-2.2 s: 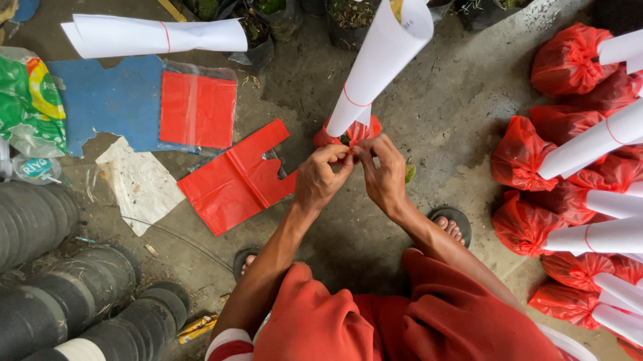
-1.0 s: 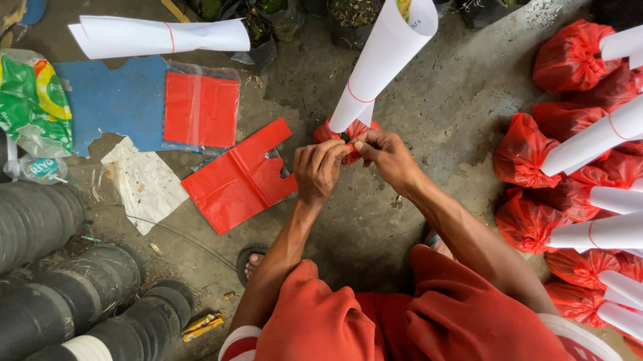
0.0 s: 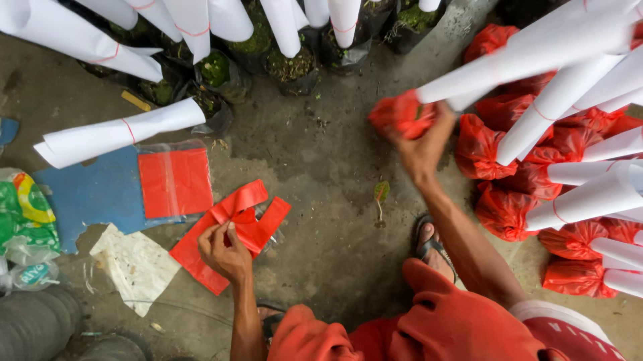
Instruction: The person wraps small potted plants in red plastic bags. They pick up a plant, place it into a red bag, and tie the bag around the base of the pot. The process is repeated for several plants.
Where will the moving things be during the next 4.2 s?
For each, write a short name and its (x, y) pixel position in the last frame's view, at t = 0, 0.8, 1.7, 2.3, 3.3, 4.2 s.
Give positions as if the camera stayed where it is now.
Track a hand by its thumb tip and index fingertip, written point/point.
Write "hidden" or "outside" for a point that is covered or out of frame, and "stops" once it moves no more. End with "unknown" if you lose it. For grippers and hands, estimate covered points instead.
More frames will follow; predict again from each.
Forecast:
paper-sleeved plant in red bag: (447, 90) (499, 78) stops
red plastic bag: (239, 216) (307, 187) (330, 201) (323, 208) (326, 196) (303, 184)
red plastic bag: hidden hidden (271, 221) (179, 222) stops
left hand: (231, 224)/(227, 223) (299, 187)/(298, 183) (226, 212)/(228, 213) (324, 196)/(321, 190) (320, 187)/(321, 190) (250, 189)/(255, 183)
right hand: (410, 112)/(417, 101) (320, 194)/(309, 190) (360, 169)/(355, 180) (329, 197)/(326, 199) (339, 184)/(344, 193) (359, 166)/(363, 172)

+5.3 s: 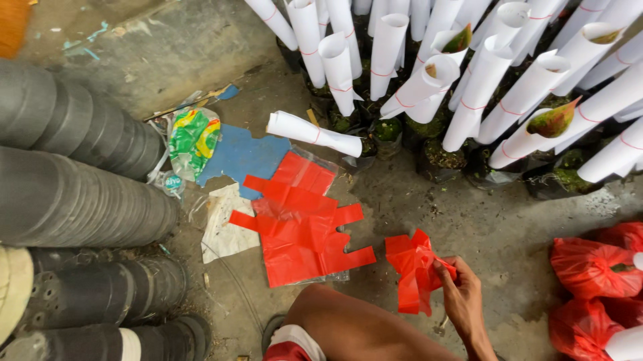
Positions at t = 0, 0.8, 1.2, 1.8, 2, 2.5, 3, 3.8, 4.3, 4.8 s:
paper-sleeved potted plant: outside outside outside outside outside outside outside outside outside (538, 261)
red plastic bag: (414, 269) (466, 240) (446, 247) (445, 259) (446, 265) (445, 271) (435, 265) (418, 263) (433, 274) (433, 230)
left hand: (584, 270)/(583, 213) (422, 233)/(421, 223) (417, 231)/(417, 224) (411, 236)/(416, 226) (411, 247)/(413, 226) (420, 252)/(420, 232) (407, 231)/(407, 220) (397, 264)/(399, 257) (409, 258)/(417, 240) (421, 238)/(431, 218)
right hand: (439, 263)/(436, 268) (514, 260)/(499, 260) (471, 267)/(501, 289) (491, 279)/(490, 267) (497, 283)/(491, 267) (480, 270)/(493, 276) (461, 288)/(470, 270) outside outside (499, 292)/(484, 283)

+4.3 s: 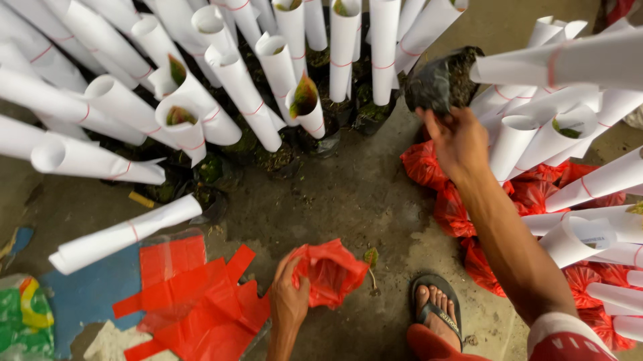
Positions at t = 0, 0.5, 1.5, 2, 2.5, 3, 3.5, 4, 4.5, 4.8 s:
paper-sleeved potted plant: (497, 70) (375, 231) (317, 243) (289, 263) (307, 266) (315, 251) (309, 233) (323, 248) (320, 247) (326, 236)
red plastic bag: (329, 272) (301, 239) (292, 256) (277, 262) (288, 265) (289, 254) (289, 249) (291, 242) stops
left hand: (302, 275)/(298, 253) (296, 254)/(293, 230) (289, 265)/(277, 262) (260, 257)/(256, 272) (301, 298)/(290, 306) (330, 275)/(326, 268) (334, 276)/(321, 262) (321, 261)/(314, 253) (312, 261)/(304, 259) (320, 264)/(317, 259)
right hand: (455, 109)/(450, 113) (375, 259)/(363, 258) (340, 250)/(334, 229) (340, 237)/(340, 230) (345, 269)/(334, 259) (350, 269)/(338, 261) (353, 273)/(334, 270) (334, 255)/(325, 251) (324, 257)/(320, 253) (332, 253)/(326, 253)

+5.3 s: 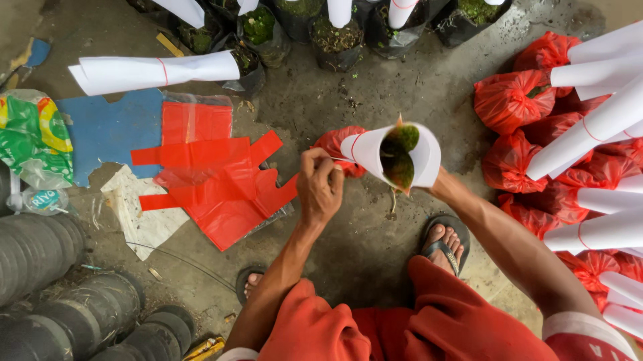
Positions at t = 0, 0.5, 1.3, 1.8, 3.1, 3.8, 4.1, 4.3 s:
paper-sleeved potted plant: (370, 151) (381, 142) (376, 150) (373, 161) (482, 117) (511, 127) stops
red plastic bag: (334, 143) (333, 145) (335, 147) (335, 147) (413, 135) (465, 132) stops
red plastic bag: (201, 170) (201, 170) (201, 170) (201, 170) (201, 170) (192, 178) (182, 168) (256, 164)
left hand: (337, 164)/(333, 164) (348, 165)/(345, 168) (361, 169)/(351, 160) (356, 170)/(345, 162) (370, 330)/(354, 340) (233, 189)/(208, 176) (202, 185)/(204, 185) (218, 192)/(228, 178)
right hand: (401, 127)/(370, 141) (381, 161)/(378, 148) (372, 171)/(374, 160) (378, 179)/(376, 165) (411, 139)/(438, 124) (370, 172)/(396, 154) (335, 175)/(337, 158) (306, 188)/(284, 174)

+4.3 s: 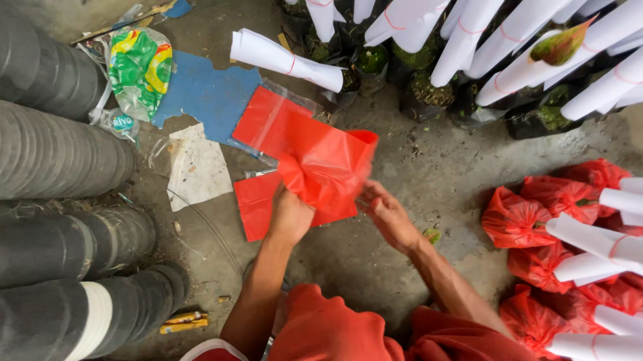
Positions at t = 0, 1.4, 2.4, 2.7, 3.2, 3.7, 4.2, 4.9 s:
paper-sleeved potted plant: (445, 70) (445, 70) (445, 70) (445, 70) (445, 70) (445, 70) (466, 101) (400, 148)
red plastic bag: (327, 165) (426, 195) (401, 191) (386, 196) (399, 195) (413, 199) (411, 186) (419, 178)
left hand: (295, 174)/(307, 166) (427, 201)/(416, 196) (364, 172)/(365, 161) (373, 179)/(365, 159) (372, 172)/(370, 164) (380, 184)/(387, 182) (388, 184)/(386, 162) (380, 197)/(384, 147)
right hand: (378, 201)/(358, 182) (432, 194)/(436, 205) (441, 206)/(444, 196) (407, 212)/(425, 207) (419, 197)/(425, 187) (425, 161)/(438, 162) (473, 143)/(461, 143) (416, 190)/(408, 198)

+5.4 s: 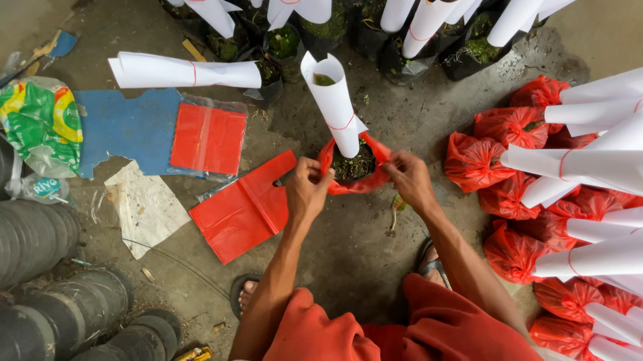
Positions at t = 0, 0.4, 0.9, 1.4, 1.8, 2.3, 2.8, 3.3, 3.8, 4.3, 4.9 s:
paper-sleeved potted plant: (343, 128) (354, 133) (345, 128) (358, 131) (344, 136) (333, 146) (349, 168) (369, 152) (372, 141) (379, 149) (371, 144)
red plastic bag: (360, 183) (370, 179) (365, 174) (366, 170) (358, 171) (360, 173) (380, 177) (352, 168) (356, 171) stops
left hand: (332, 168)/(317, 165) (322, 172)/(313, 176) (367, 190)/(363, 179) (325, 159)/(316, 155) (304, 149)/(310, 150) (314, 170)/(294, 162) (349, 186)/(346, 170) (370, 188)/(371, 186) (359, 172)/(365, 159) (365, 183)/(358, 168) (359, 184)/(351, 171)
right hand: (389, 159)/(389, 158) (406, 166)/(406, 171) (380, 185)/(388, 180) (407, 163)/(403, 164) (403, 156)/(397, 154) (391, 168)/(399, 156) (384, 199)/(397, 196) (398, 189)/(397, 188) (385, 192)/(372, 187) (374, 172)/(380, 174) (365, 185)/(367, 172)

